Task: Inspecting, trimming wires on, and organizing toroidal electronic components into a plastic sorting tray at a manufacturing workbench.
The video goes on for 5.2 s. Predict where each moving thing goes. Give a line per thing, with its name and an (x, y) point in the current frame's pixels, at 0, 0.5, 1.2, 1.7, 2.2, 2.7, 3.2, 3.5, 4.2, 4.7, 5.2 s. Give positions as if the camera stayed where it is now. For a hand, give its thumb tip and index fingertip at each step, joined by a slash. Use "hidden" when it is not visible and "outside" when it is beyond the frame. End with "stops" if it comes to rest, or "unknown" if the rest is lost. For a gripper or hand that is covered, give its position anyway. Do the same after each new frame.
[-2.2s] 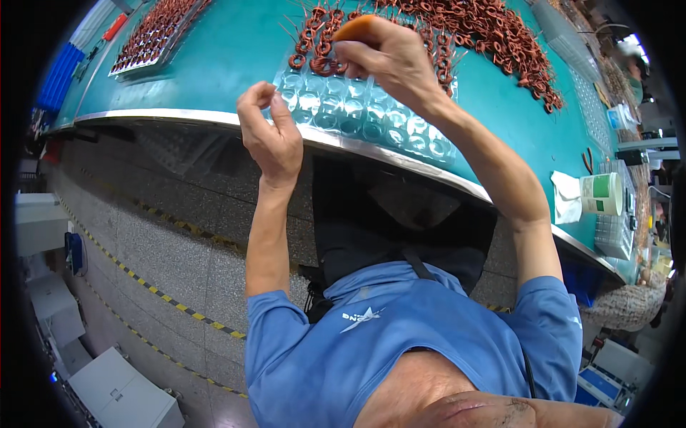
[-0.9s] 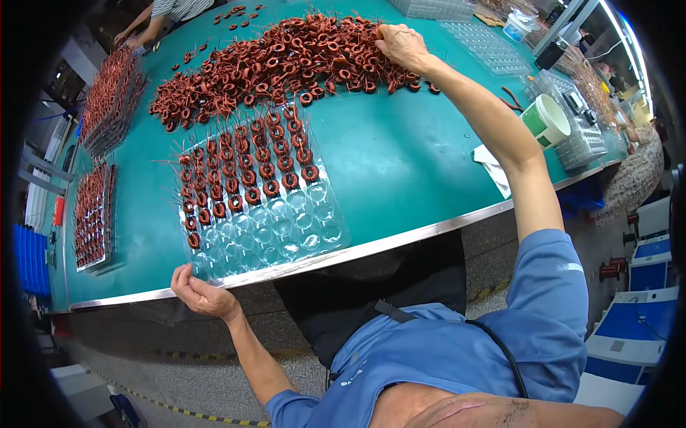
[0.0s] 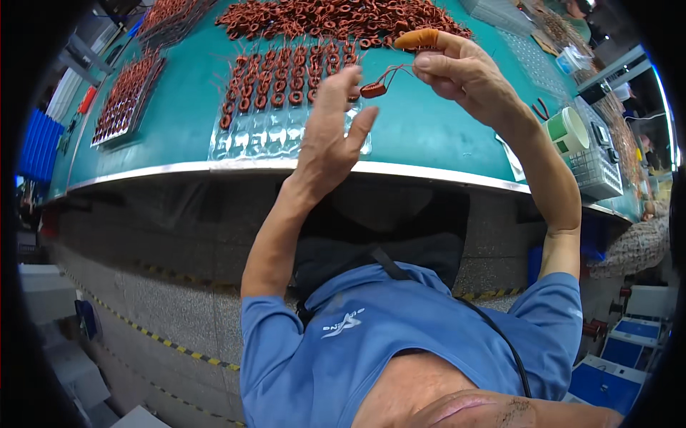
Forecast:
copper-wound toroidal coil: (373, 90) (377, 128) (370, 136) (353, 132) (362, 139) (354, 147) (356, 146) (351, 140) (354, 147) (356, 152) (350, 155)
left hand: (371, 112)/(358, 72) (373, 121)/(383, 111) (388, 137)/(387, 118) (373, 138)/(370, 112) (380, 147)/(379, 124) (354, 142)/(371, 143) (364, 145)/(375, 145) (362, 137)/(367, 131) (369, 178)/(370, 159) (364, 161)/(361, 149) (354, 156)/(361, 140)
right hand: (421, 61)/(401, 46) (402, 96)/(389, 90) (429, 107)/(420, 118) (414, 128)/(396, 126) (419, 122)/(400, 141) (404, 126)/(398, 128) (400, 132)/(403, 130) (434, 131)/(422, 129) (385, 143)/(381, 160) (382, 138)/(377, 152) (363, 144)/(362, 145)

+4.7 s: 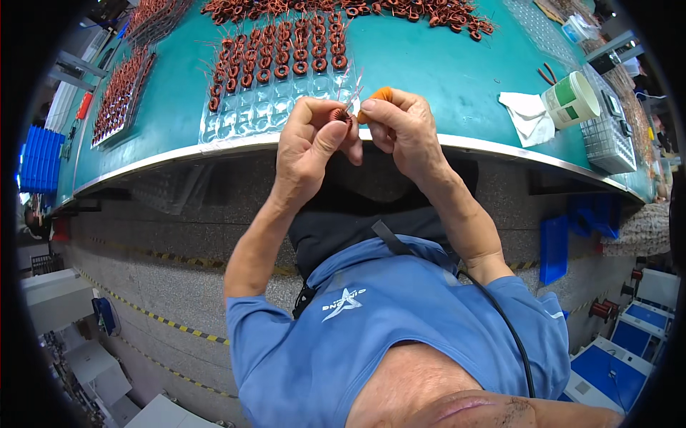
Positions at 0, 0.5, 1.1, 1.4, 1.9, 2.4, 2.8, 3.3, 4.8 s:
copper-wound toroidal coil: (340, 118) (337, 122) (326, 121) (332, 126) (328, 125) (223, 90) (226, 94) (229, 100) (229, 100)
left hand: (347, 126)/(345, 114) (341, 122)/(348, 105) (335, 116)/(347, 113) (341, 120)/(349, 116) (336, 119)/(341, 113) (288, 151)/(288, 143) (328, 171)/(330, 162) (351, 190)/(355, 186) (404, 122)/(403, 100)
right hand: (367, 100)/(364, 116) (349, 109)/(349, 110) (367, 105)/(373, 94) (350, 115)/(359, 101) (342, 110)/(345, 98) (229, 74)/(233, 66) (231, 95)/(229, 73) (477, 38)/(488, 29) (414, 94)/(406, 93)

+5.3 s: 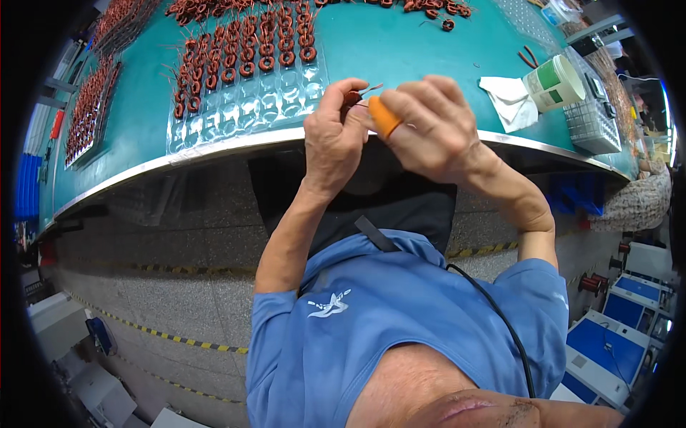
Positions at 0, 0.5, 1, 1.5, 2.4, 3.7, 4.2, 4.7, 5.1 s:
copper-wound toroidal coil: (350, 100) (336, 117) (323, 111) (331, 120) (334, 129) (350, 137) (340, 133) stops
left hand: (367, 106)/(362, 89) (347, 112)/(354, 103) (340, 113)/(339, 98) (345, 127)/(343, 107) (337, 128)/(354, 125) (352, 153)/(354, 128) (356, 147)/(342, 125) (346, 132)/(342, 117) (352, 131)/(362, 123)
right hand: (389, 134)/(389, 123) (398, 83)/(370, 92) (369, 111)/(357, 104) (386, 96)/(367, 115) (377, 114)/(376, 111) (363, 120)/(363, 127) (366, 116)/(368, 125) (349, 122)/(353, 121) (371, 125)/(361, 135)

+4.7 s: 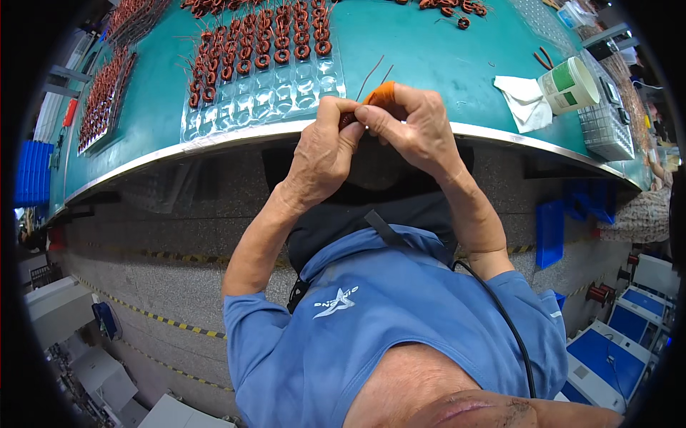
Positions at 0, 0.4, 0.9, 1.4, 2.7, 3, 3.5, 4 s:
copper-wound toroidal coil: (349, 120) (353, 123) (350, 125) (343, 124) (225, 88) stops
left hand: (360, 122)/(356, 107) (365, 121)/(376, 114) (358, 121)/(372, 117) (348, 117)/(363, 118) (280, 181)/(281, 160) (228, 305)/(244, 288) outside/(249, 417) unknown
right hand: (363, 112)/(367, 111) (384, 115)/(374, 125) (366, 120)/(379, 129) (389, 103)/(381, 94) (232, 70)/(229, 56) (316, 41)/(318, 26) (455, 27)/(462, 18) (456, 30)/(461, 27)

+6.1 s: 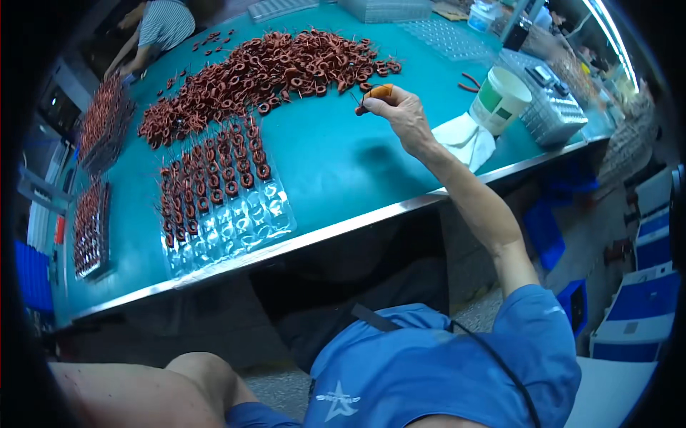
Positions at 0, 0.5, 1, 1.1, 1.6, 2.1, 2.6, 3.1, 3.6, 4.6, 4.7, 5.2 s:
copper-wound toroidal coil: (361, 109) (388, 145) (383, 177) (364, 191) (336, 213) (363, 235) (349, 224) (317, 231) (328, 232) (327, 248) (329, 249) (320, 254)
right hand: (371, 99)/(368, 100) (378, 138)/(376, 133) (372, 162)/(365, 161) (356, 173)/(349, 174) (343, 196)/(349, 164) (351, 208)/(357, 203) (376, 188)/(364, 193) (377, 200)/(362, 199) (377, 202)/(367, 210) (364, 208)/(355, 206) (360, 211)/(355, 208) (359, 211)/(353, 194)

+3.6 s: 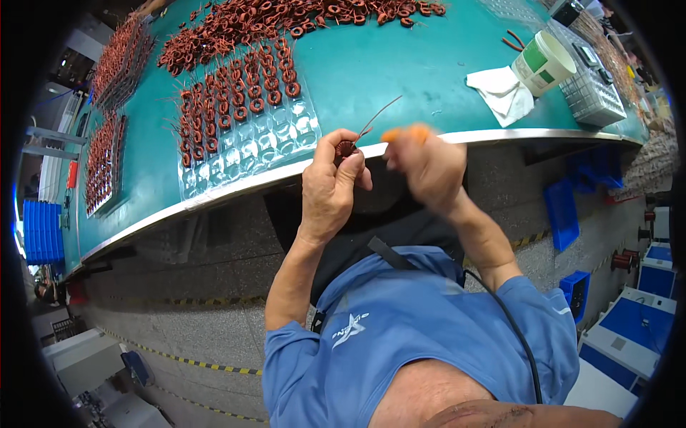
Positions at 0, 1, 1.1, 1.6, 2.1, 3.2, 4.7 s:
copper-wound toroidal coil: (346, 150) (345, 167) (347, 169) (337, 173) (340, 179) (350, 174) (351, 173)
left hand: (358, 152)/(357, 138) (357, 165)/(359, 157) (359, 168)/(356, 154) (349, 169)/(344, 155) (354, 175)/(358, 165) (354, 191)/(358, 162) (354, 173)/(357, 152)
right hand: (401, 125)/(390, 134) (387, 130)/(378, 128) (383, 133)/(377, 130) (381, 133)/(376, 117) (373, 143)/(373, 136) (368, 157)/(370, 168) (374, 158)/(371, 166)

